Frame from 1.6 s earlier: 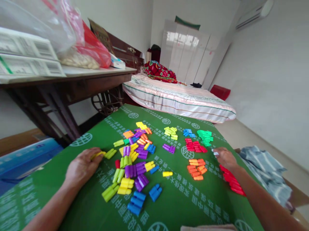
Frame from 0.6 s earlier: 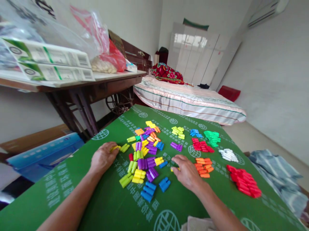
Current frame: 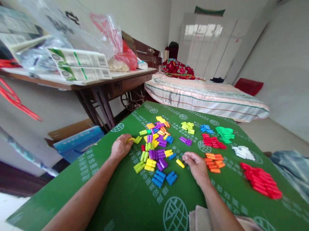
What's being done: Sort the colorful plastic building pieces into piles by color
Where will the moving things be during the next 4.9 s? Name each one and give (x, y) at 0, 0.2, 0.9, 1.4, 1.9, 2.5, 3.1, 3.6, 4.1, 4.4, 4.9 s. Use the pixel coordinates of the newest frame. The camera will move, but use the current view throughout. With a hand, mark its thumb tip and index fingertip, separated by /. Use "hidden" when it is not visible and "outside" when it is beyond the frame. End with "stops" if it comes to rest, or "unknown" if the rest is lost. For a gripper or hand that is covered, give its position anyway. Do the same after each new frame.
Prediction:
yellow double piece: (168, 153) (168, 153) (168, 153) (169, 153) (169, 153) (168, 150) (180, 156) (180, 152) (185, 145) stops
left hand: (132, 139)/(133, 138) (135, 140)/(135, 140) (161, 151)/(162, 149) (169, 160)/(171, 157) (165, 157)/(170, 154) (167, 154)/(170, 146) (179, 161)/(185, 150) (179, 156)/(181, 152) (183, 147)/(184, 143) (175, 153)/(175, 151) (176, 155)/(175, 154)
right hand: (184, 156)/(183, 155) (184, 156)/(183, 154) (183, 156)/(181, 155) (183, 155)/(181, 155) (184, 156)/(182, 155) (184, 155)/(181, 154) (182, 156)/(179, 152) (186, 151)/(185, 147) (186, 152)/(185, 151) (186, 152)/(184, 151) (186, 151)/(183, 152)

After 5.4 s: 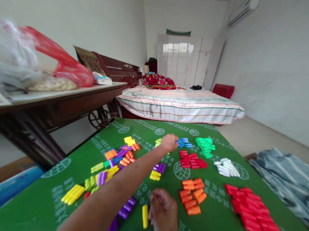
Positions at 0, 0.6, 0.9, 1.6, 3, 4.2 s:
blue single piece: (178, 142) (181, 143) (181, 149) (181, 149) hidden hidden
blue double piece: outside outside outside outside (182, 142) (182, 146)
left hand: (177, 145)/(176, 146) (180, 142)/(178, 142) (151, 180)/(149, 183) outside (185, 137)/(183, 136) outside

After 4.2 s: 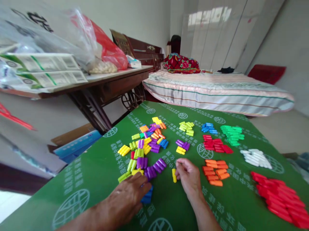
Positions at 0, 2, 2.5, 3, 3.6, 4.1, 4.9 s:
yellow double piece: (181, 151) (181, 151) (181, 151) (181, 151) (181, 151) (182, 151) (179, 185)
blue triple piece: (147, 195) (202, 127) stops
left hand: (140, 203)/(152, 192) (196, 123)/(196, 120) (148, 149)/(149, 149) (147, 180)/(152, 173) (172, 164)/(174, 160) (181, 161)/(180, 156) (178, 200)/(179, 190)

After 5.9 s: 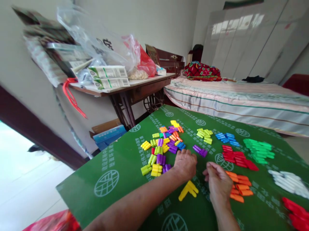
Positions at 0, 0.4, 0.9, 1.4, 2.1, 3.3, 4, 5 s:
purple building piece: (190, 159) (201, 157) stops
short yellow triple piece: (156, 170) (156, 170) (159, 172) (174, 185) (182, 194) (184, 197) stops
purple building piece: (167, 169) (167, 169) (167, 169) (167, 169) (167, 169) (169, 170) (171, 171) (192, 155)
left hand: (195, 167)/(193, 161) (200, 162)/(195, 157) (155, 183)/(161, 171) (172, 193)/(174, 183) (174, 198)/(177, 186) (170, 187)/(172, 179) (168, 177)/(171, 171) (179, 161)/(178, 157)

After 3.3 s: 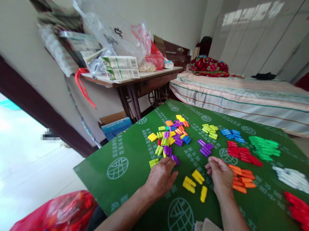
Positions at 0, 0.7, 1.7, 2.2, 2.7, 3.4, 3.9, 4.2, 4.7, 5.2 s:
long yellow single piece: (204, 194) (204, 194) (204, 194) (204, 194) (204, 194) (204, 194) (204, 194) (204, 194) (206, 201) (202, 190)
purple building piece: (175, 160) (176, 160) (198, 146) stops
purple building piece: (168, 151) (168, 151) (168, 151) (168, 151) (172, 149) (202, 143) (195, 146) stops
left hand: (176, 174)/(177, 168) (174, 166)/(176, 160) (184, 152)/(183, 149) (165, 156)/(167, 151) (168, 154)/(168, 149) (202, 146)/(199, 140) (188, 158)/(184, 156) (179, 181)/(177, 177) (163, 185)/(163, 182) (163, 160)/(164, 157)
right hand: (208, 157)/(209, 158) (208, 156)/(207, 157) (206, 156)/(205, 157) (205, 156)/(205, 157) (205, 156)/(204, 156) (205, 157)/(204, 158) (205, 156)/(204, 157) (209, 159)/(209, 162) (211, 197)/(208, 191) (206, 172)/(206, 174)

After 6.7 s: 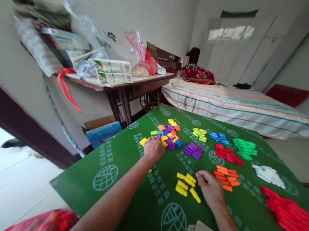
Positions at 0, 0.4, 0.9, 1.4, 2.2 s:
lime green building piece: (158, 143) (157, 141) (168, 140) (188, 128) (191, 129)
left hand: (163, 146)/(159, 144) (162, 147)/(160, 142) (168, 144)/(166, 140) (187, 131)/(186, 128) (188, 131)/(187, 130)

